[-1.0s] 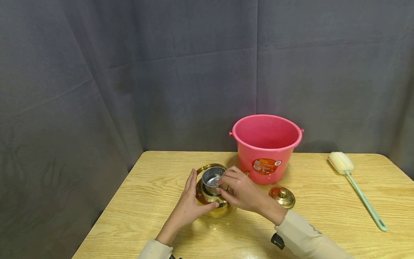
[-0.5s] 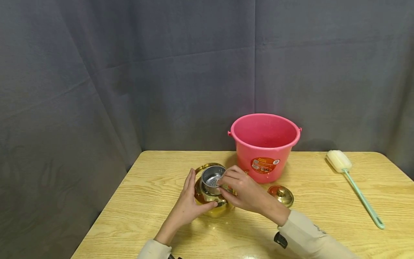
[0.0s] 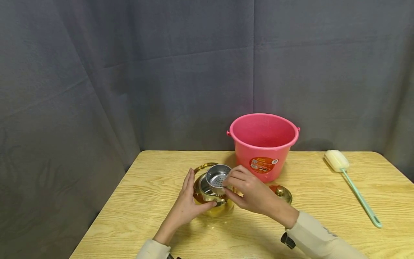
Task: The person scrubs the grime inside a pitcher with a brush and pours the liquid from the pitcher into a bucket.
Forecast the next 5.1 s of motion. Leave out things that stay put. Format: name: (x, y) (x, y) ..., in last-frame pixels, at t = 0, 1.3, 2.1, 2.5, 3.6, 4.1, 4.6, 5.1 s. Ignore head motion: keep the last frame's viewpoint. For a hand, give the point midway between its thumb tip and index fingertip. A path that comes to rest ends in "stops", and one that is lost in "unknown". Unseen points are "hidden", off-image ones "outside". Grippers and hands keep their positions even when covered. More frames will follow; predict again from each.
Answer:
round steel strainer basket: (219, 178) (240, 180) (250, 180) (257, 180) (279, 181) (288, 184) (298, 186) (304, 186)
right hand: (223, 186) (241, 189) (250, 188) (257, 189) (275, 188) (284, 191) (292, 192) (297, 193)

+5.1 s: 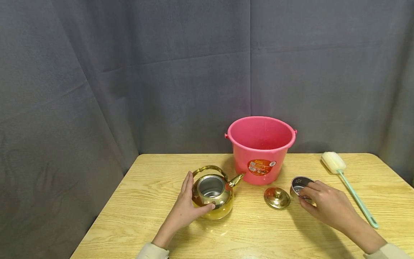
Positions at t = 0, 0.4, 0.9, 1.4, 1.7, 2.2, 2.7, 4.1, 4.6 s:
round steel strainer basket: (301, 188) (304, 189) (303, 191) (300, 192) (300, 192) (300, 192) (301, 193) (305, 195) (305, 195)
right hand: (295, 195) (296, 196) (297, 198) (297, 199) (297, 199) (297, 200) (293, 197) (322, 173) (344, 171)

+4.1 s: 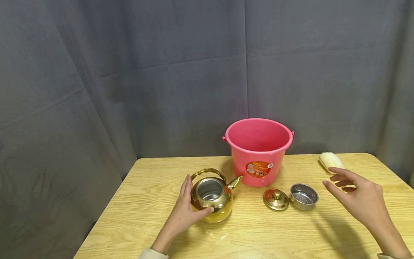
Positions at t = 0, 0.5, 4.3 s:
right hand: (320, 173) (342, 171) unknown

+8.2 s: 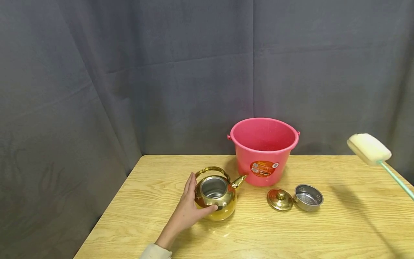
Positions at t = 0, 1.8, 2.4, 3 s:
sponge brush with green handle: hidden (350, 166) (326, 166) hidden

